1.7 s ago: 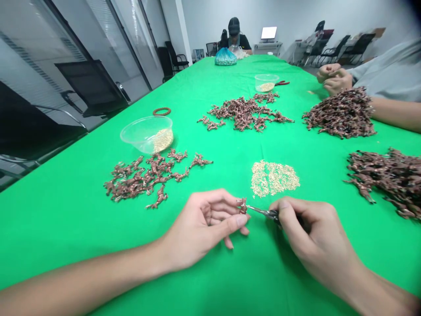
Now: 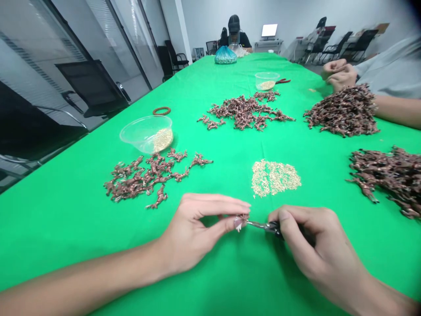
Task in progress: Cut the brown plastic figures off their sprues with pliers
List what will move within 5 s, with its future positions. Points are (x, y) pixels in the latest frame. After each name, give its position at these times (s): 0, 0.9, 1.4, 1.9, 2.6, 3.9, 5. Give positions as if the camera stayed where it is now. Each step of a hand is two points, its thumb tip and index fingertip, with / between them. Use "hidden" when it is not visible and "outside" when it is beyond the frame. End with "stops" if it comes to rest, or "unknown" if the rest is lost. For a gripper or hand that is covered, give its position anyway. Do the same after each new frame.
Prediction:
small brown plastic deer figure: (241, 222) (243, 234) (243, 236) (242, 244) (241, 223) (237, 218) (237, 226)
black-handled pliers: (272, 227) (272, 231) (272, 233) (274, 240) (273, 229) (272, 225) (274, 229)
left hand: (242, 223)/(253, 215) (243, 236)/(251, 232) (245, 239)/(254, 233) (246, 244)/(250, 237) (243, 227)/(241, 218) (240, 223)/(234, 225) (245, 233)/(230, 224)
right hand: (276, 216)/(279, 244) (272, 218)/(286, 251) (273, 221)/(276, 249) (283, 235)/(278, 246) (277, 221)/(274, 241) (272, 210)/(276, 241) (273, 235)/(276, 226)

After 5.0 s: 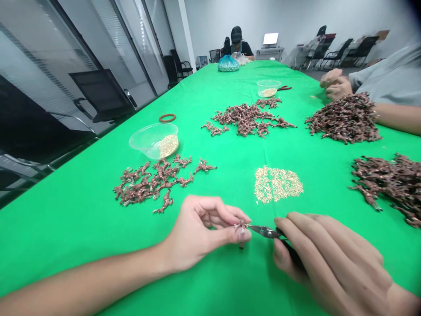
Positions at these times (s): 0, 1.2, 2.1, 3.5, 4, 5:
left hand: (249, 238)/(235, 229) (249, 239)/(236, 231) (250, 244)/(235, 235) (249, 235)/(234, 229) (250, 238)/(236, 231) (251, 241)/(236, 241)
right hand: (275, 240)/(278, 232) (285, 238)/(281, 226) (282, 243)/(280, 231) (286, 234)/(279, 224) (284, 238)/(279, 231) (285, 233)/(281, 242)

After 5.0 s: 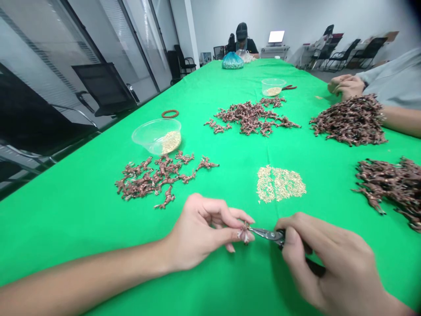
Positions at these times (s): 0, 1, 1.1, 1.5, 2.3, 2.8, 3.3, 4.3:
small brown plastic deer figure: (245, 231) (247, 234) (247, 235) (248, 236) (249, 254) (248, 233) (248, 232) (247, 222)
black-handled pliers: (278, 237) (282, 235) (282, 237) (282, 238) (279, 250) (286, 226) (289, 223) (279, 230)
left hand: (253, 240)/(239, 239) (254, 243)/(254, 230) (255, 245)/(255, 231) (254, 249)/(255, 232) (255, 260)/(257, 247) (253, 244)/(254, 222) (255, 249)/(252, 226) (259, 246)/(247, 225)
right hand: (288, 232)/(284, 242) (291, 240)/(283, 232) (290, 242)/(283, 233) (290, 244)/(283, 234) (277, 235)/(286, 269) (292, 221)/(283, 225) (294, 221)/(284, 222) (280, 238)/(276, 227)

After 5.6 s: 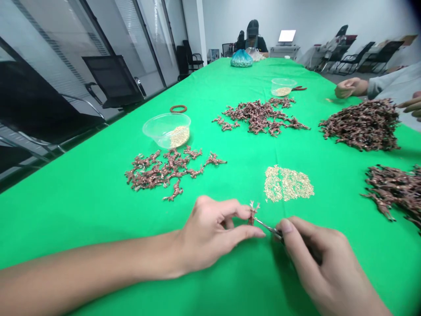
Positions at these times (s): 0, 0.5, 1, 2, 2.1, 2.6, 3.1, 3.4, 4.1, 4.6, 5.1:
small brown plastic deer figure: (252, 216) (252, 212) (255, 217) (255, 221) (255, 221) (255, 224) (253, 214) (254, 214) (254, 216) (254, 221) (251, 213)
black-handled pliers: (280, 234) (290, 220) (287, 228) (285, 231) (285, 232) (283, 239) (285, 223) (284, 225) (283, 226) (282, 234) (283, 224)
left hand: (262, 237)/(250, 230) (264, 233)/(247, 224) (269, 237)/(252, 225) (269, 244)/(252, 231) (269, 245)/(252, 234) (266, 246)/(253, 235) (267, 231)/(252, 223) (266, 232)/(253, 224) (266, 234)/(253, 225) (263, 242)/(251, 232) (269, 235)/(252, 226)
right hand: (277, 233)/(284, 254) (294, 224)/(291, 216) (281, 234)/(287, 225) (280, 242)/(289, 230) (280, 242)/(287, 231) (279, 233)/(298, 265) (286, 229)/(288, 217) (278, 232)/(285, 220) (279, 232)/(287, 224) (279, 227)/(298, 256) (285, 230)/(284, 221)

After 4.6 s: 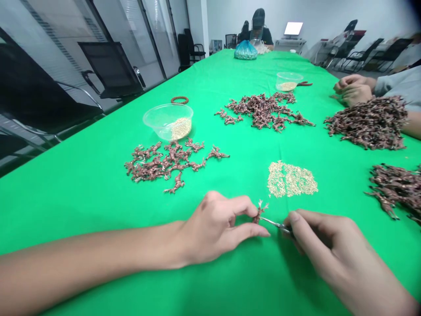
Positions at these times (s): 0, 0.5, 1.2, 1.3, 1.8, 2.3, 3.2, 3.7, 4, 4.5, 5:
small brown plastic deer figure: (258, 215) (255, 207) (257, 210) (257, 210) (257, 213) (257, 208) (255, 206) (256, 209) (257, 214) (258, 211) (254, 203)
black-handled pliers: (285, 228) (288, 219) (286, 220) (287, 220) (286, 226) (290, 220) (284, 214) (283, 219) (285, 229) (285, 225) (283, 213)
left hand: (267, 236)/(255, 226) (274, 229)/(255, 220) (273, 229)/(254, 219) (274, 229)/(254, 220) (273, 235)/(254, 225) (272, 227)/(253, 218) (271, 225)/(253, 216) (273, 228)/(255, 219) (266, 235)/(256, 224) (271, 230)/(255, 222) (271, 218)/(252, 214)
right hand: (284, 222)/(301, 251) (289, 224)/(288, 216) (283, 225)/(289, 216) (284, 225)/(289, 216) (285, 225)/(292, 241) (290, 215)/(293, 236) (281, 220)/(286, 209) (285, 220)/(289, 227) (279, 218)/(292, 252) (281, 214)/(286, 245) (285, 216)/(283, 211)

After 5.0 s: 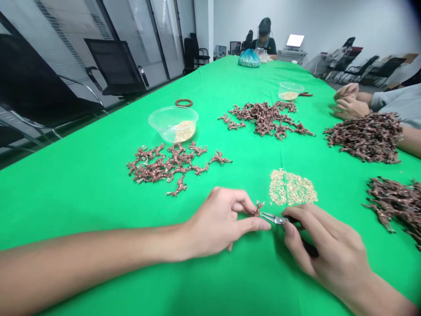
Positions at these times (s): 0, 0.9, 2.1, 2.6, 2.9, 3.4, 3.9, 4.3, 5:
black-handled pliers: (285, 221) (284, 224) (287, 222) (286, 223) (285, 227) (287, 230) (289, 224) (288, 226) (288, 229)
left hand: (275, 227)/(255, 222) (275, 230)/(257, 223) (273, 230)/(255, 222) (274, 230)/(255, 223) (275, 236)/(257, 225) (276, 236)/(254, 224) (274, 229)/(256, 221) (275, 231)/(257, 222) (277, 234)/(258, 224)
right hand: (287, 225)/(285, 220) (287, 226)/(285, 226) (285, 227)/(287, 215) (282, 229)/(287, 219) (287, 229)/(286, 231) (290, 221)/(290, 253) (286, 229)/(293, 223) (286, 231)/(289, 228) (286, 235)/(291, 231)

